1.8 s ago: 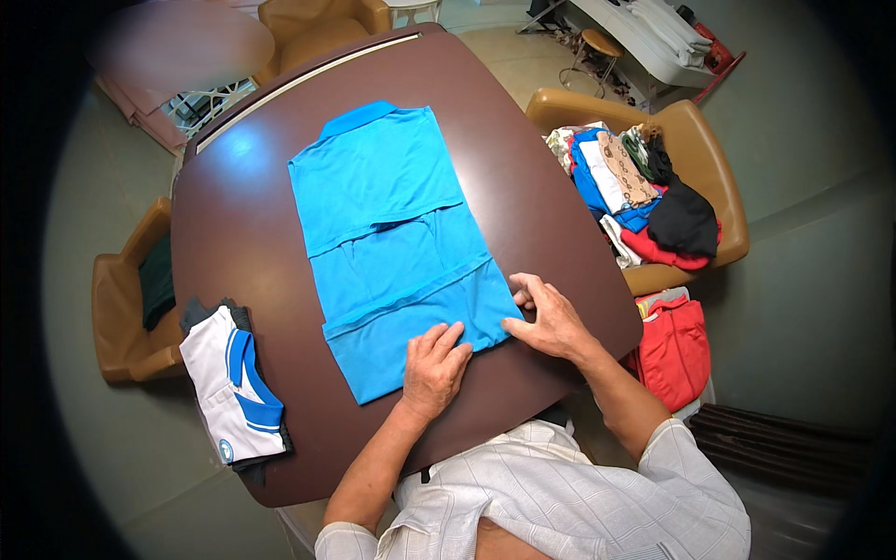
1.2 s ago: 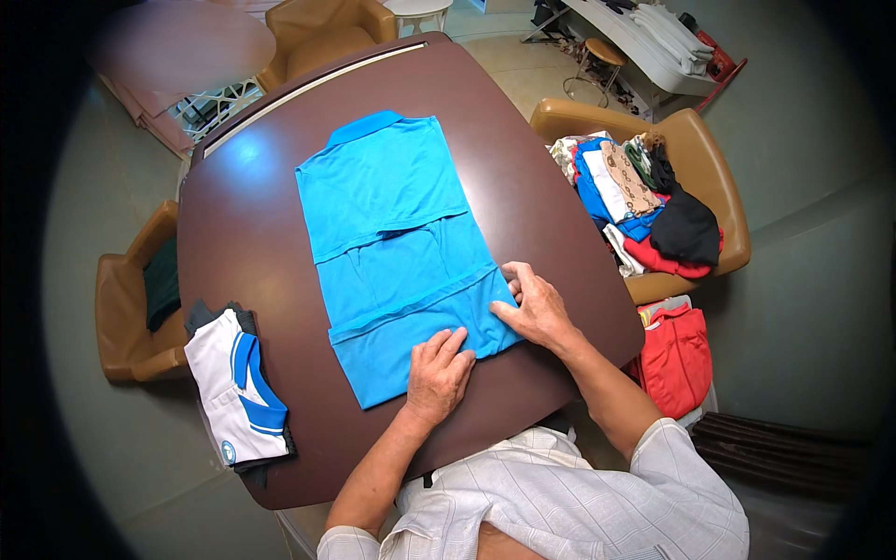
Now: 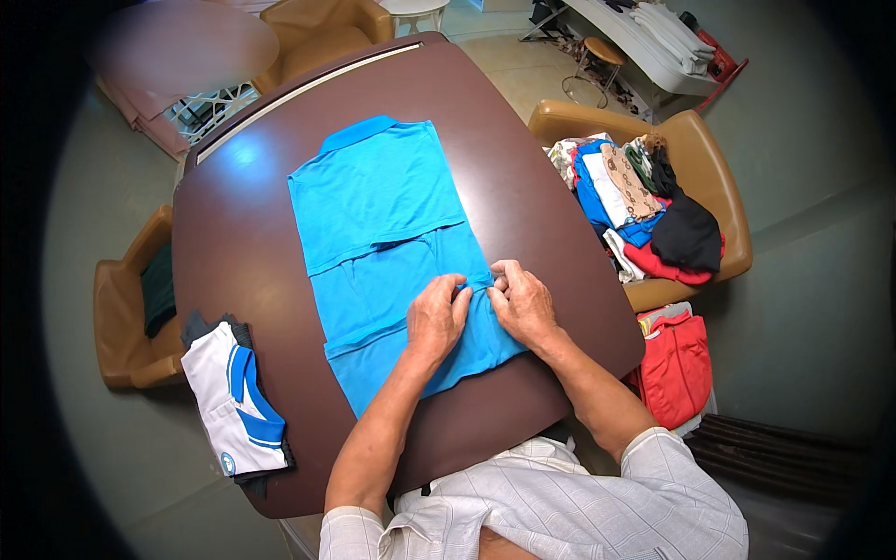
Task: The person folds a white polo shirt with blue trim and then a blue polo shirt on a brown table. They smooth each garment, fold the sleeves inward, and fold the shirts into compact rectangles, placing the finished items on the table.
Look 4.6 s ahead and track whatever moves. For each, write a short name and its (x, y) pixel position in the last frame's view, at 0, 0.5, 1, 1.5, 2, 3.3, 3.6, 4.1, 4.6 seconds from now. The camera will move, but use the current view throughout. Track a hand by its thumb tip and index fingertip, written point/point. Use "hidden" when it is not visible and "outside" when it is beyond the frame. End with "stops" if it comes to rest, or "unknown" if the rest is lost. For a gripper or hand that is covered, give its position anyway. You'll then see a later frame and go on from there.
left hand: (468, 294)/(460, 280) (465, 300)/(455, 283) (455, 294)/(448, 292) (485, 378)/(479, 351) (475, 367)/(472, 361) (490, 386)/(487, 343) (482, 383)/(475, 339) (380, 367)/(364, 331) (335, 346)/(325, 340)
right hand: (492, 293)/(496, 270) (490, 283)/(486, 271) (492, 274)/(492, 265) (530, 352)/(536, 339) (520, 344)/(524, 337) (462, 327)/(460, 286) (470, 300)/(470, 261) (456, 341)/(451, 307) (490, 272)/(498, 253)

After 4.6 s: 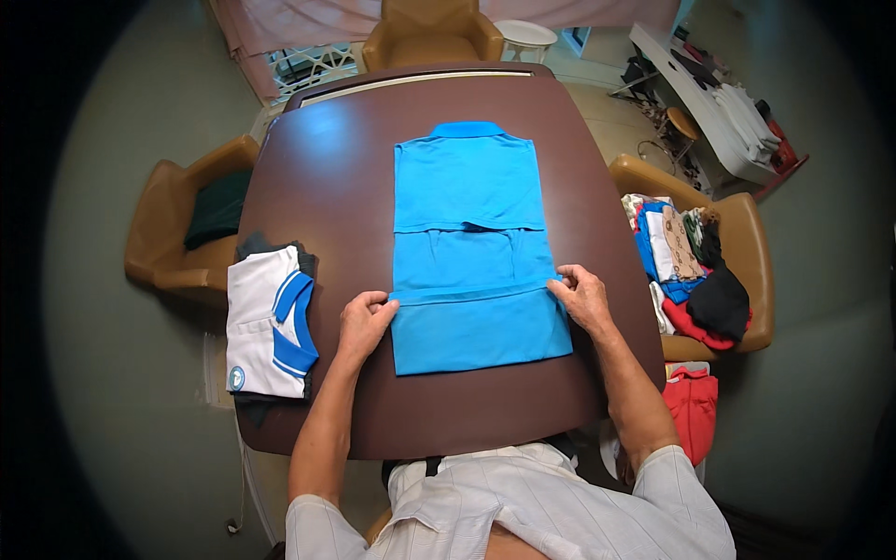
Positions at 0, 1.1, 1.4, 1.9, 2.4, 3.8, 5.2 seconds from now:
left hand: (391, 305)/(382, 299) (395, 290)/(384, 272) (377, 338)/(375, 341) (407, 361)/(409, 360) (397, 355)/(398, 369) (452, 374)/(450, 331) (409, 384)/(420, 366)
right hand: (551, 282)/(561, 270) (554, 283)/(564, 270) (579, 326)/(587, 320) (560, 347)/(559, 341) (570, 340)/(572, 348) (524, 344)/(532, 306) (556, 379)/(552, 351)

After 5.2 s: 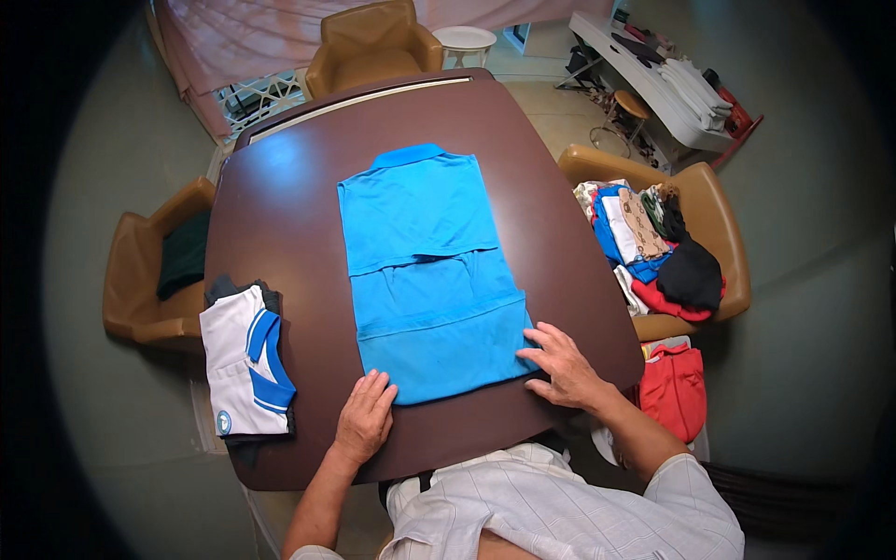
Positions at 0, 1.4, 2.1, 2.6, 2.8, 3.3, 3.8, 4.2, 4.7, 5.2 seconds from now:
blue polo shirt: (430, 272) (430, 272) (420, 226) (423, 232) (421, 231) (417, 225) (427, 258) (426, 254) (424, 258) (428, 263)
left hand: (386, 405)/(393, 387) (378, 394)/(383, 377) (333, 251)/(335, 245) (348, 197)/(349, 205) (344, 209)/(339, 212) (359, 261)/(342, 252) (370, 313)/(354, 292) (455, 309)/(448, 276) (469, 335)/(461, 298) (439, 289)/(414, 260)
right hand: (530, 380)/(521, 353) (537, 344)/(537, 339) (503, 185)/(506, 181) (469, 162)/(484, 152) (477, 173)/(492, 163) (497, 243)/(508, 232) (518, 272)/(523, 260) (516, 273)/(521, 261) (514, 269)/(523, 249) (436, 268)/(447, 234)

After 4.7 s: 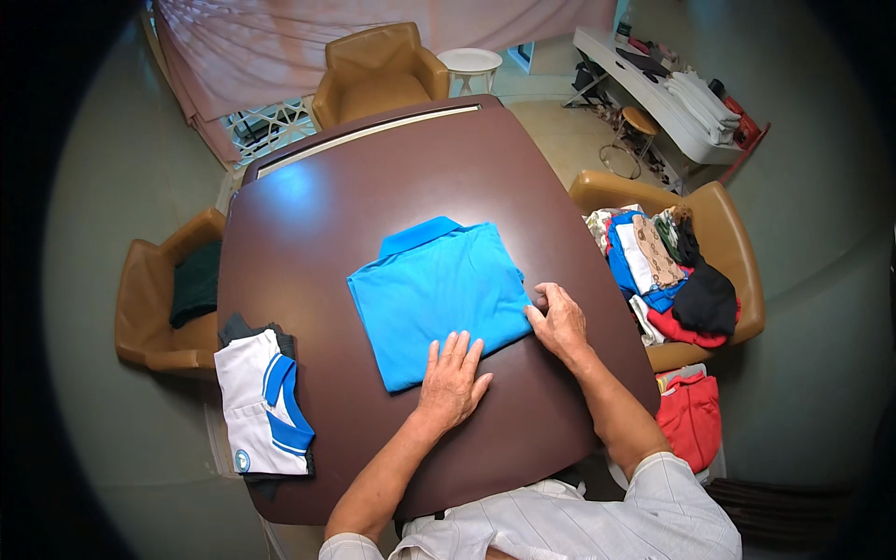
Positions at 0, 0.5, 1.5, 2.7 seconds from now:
left hand: (486, 377)/(477, 341) (454, 331)/(428, 302) (362, 282)/(354, 281) (431, 303)/(396, 273)
right hand: (529, 309)/(538, 289) (451, 310)/(461, 275) (493, 234)/(507, 222) (454, 269)/(463, 235)

